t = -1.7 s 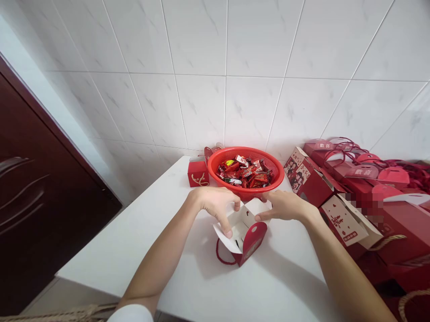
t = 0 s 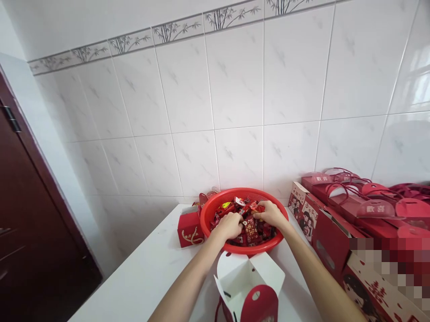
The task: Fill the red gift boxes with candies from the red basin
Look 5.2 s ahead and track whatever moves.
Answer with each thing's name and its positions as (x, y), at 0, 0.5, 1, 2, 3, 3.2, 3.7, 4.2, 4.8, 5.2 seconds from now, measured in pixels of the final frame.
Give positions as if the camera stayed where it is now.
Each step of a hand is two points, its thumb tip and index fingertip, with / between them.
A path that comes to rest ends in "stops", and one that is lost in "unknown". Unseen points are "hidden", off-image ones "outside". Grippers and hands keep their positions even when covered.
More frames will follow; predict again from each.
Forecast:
handful of red wrapped candies: (256, 209) (263, 200) (262, 201) (261, 202) (258, 203) (260, 206) (263, 205) stops
left hand: (240, 224)/(243, 227) (239, 208)/(243, 204) (250, 248)/(250, 244) (246, 214)/(250, 213) (254, 214)/(244, 219) (252, 210)/(241, 216) (255, 217)/(253, 222) (254, 245)/(262, 232) (250, 239)/(257, 232) (251, 205)/(251, 206)
right hand: (254, 214)/(253, 208) (256, 198)/(257, 198) (254, 199)/(257, 200) (256, 196)/(257, 198) (254, 197)/(253, 197) (255, 196)/(259, 191) (258, 192)/(261, 197) stops

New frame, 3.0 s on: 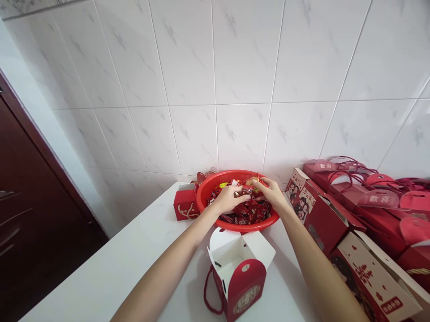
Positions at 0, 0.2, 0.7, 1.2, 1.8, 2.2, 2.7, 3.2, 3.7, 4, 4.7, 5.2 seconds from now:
handful of red wrapped candies: (255, 186) (257, 189) (260, 188) (263, 189) (264, 189) (263, 189) (263, 189) (263, 190) (263, 189) (261, 191) (253, 189) (258, 191)
left hand: (250, 196)/(239, 201) (248, 193)/(237, 198) (251, 199)/(248, 203) (247, 225)/(256, 214) (243, 219)/(250, 214) (248, 188)/(247, 189) (234, 184)/(239, 173) (241, 224)/(250, 223) (244, 196)/(247, 188) (249, 188)/(247, 182) (249, 186)/(248, 183) (235, 182)/(238, 171)
right hand: (251, 179)/(251, 180) (253, 179)/(257, 175) (257, 175)/(259, 181) (260, 173)/(261, 180) (260, 174)/(262, 180) (258, 175)/(262, 180) (258, 181)/(261, 179) (259, 181)/(262, 180) (259, 181)/(261, 180) (255, 183)/(260, 185) (250, 187)/(251, 185) (254, 183)/(257, 183)

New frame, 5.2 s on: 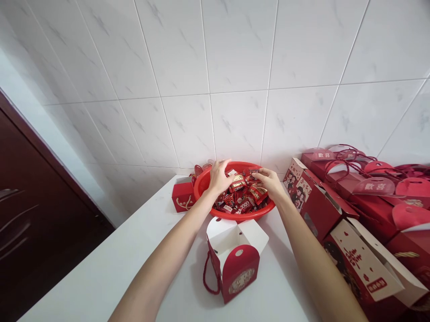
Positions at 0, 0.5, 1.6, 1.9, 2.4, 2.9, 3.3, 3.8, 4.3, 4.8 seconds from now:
left hand: (232, 174)/(234, 163) (234, 215)/(236, 213) (241, 191)/(248, 184) (242, 186)/(244, 175) (237, 180)/(240, 165) (241, 182)/(241, 166) (240, 179)/(242, 173) (244, 215)/(252, 206) (244, 181)/(239, 180) (244, 179)/(242, 175)
right hand: (250, 174)/(254, 174) (250, 175)/(253, 175) (249, 176)/(253, 176) (249, 176)/(252, 176) (248, 178)/(251, 177) (247, 182)/(247, 179) (247, 183)/(245, 181) (256, 174)/(255, 175) stops

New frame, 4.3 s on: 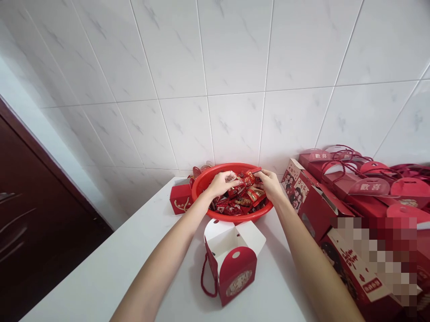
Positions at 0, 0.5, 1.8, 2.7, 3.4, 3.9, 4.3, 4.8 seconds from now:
red gift box with red cord handle: (233, 262) (233, 262) (233, 262) (232, 272) (232, 276) (230, 281) (228, 282) (227, 284)
handful of red wrapped candies: (250, 184) (246, 183) (235, 196) hidden hidden hidden hidden hidden
left hand: (242, 182)/(237, 182) (242, 180)/(240, 177) (235, 199)/(231, 200) (215, 257)/(218, 238) (223, 268)/(215, 261) (218, 270)/(214, 257) (213, 263)/(210, 249) (224, 265)/(212, 270)
right hand: (254, 174)/(254, 174) (252, 174)/(251, 174) (237, 190)/(238, 192) unknown

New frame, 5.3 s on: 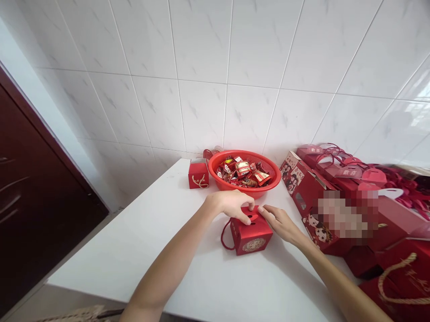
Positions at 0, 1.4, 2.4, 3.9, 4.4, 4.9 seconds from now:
red gift box with red cord handle: (251, 233) (275, 222) outside hidden hidden hidden
red gift box with golden rope handles: (198, 175) (198, 175) (198, 175) (198, 175) (211, 177) (229, 181)
left hand: (252, 227)/(250, 213) (280, 197)/(284, 175) (300, 222)/(306, 216) (212, 147)/(211, 143) unknown
right hand: (257, 208)/(261, 221) (284, 202)/(281, 200) outside (357, 138)/(350, 138) (243, 166)/(239, 165) (229, 173)/(230, 147)

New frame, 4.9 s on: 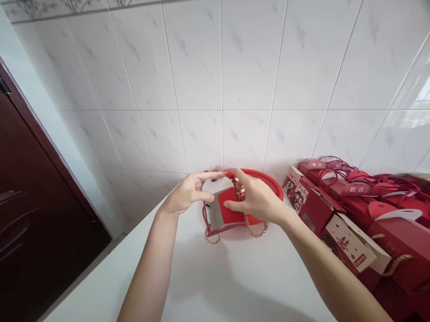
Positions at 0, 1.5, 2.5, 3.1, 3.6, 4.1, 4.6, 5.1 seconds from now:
red gift box with golden rope handles: (227, 207) (237, 250) (247, 252) stops
left hand: (215, 197)/(225, 175) (237, 236)/(249, 227) (236, 208)/(237, 203) (237, 212)/(240, 202) (241, 211)/(236, 209) (239, 216)/(236, 209) (239, 215)/(237, 211) (248, 212)/(240, 208)
right hand: (224, 202)/(224, 173) (259, 222)/(270, 226) (250, 209)/(250, 206) (250, 215)/(244, 216) (247, 217)/(246, 217) (253, 200)/(252, 196) (256, 208)/(255, 198) (256, 206)/(251, 196)

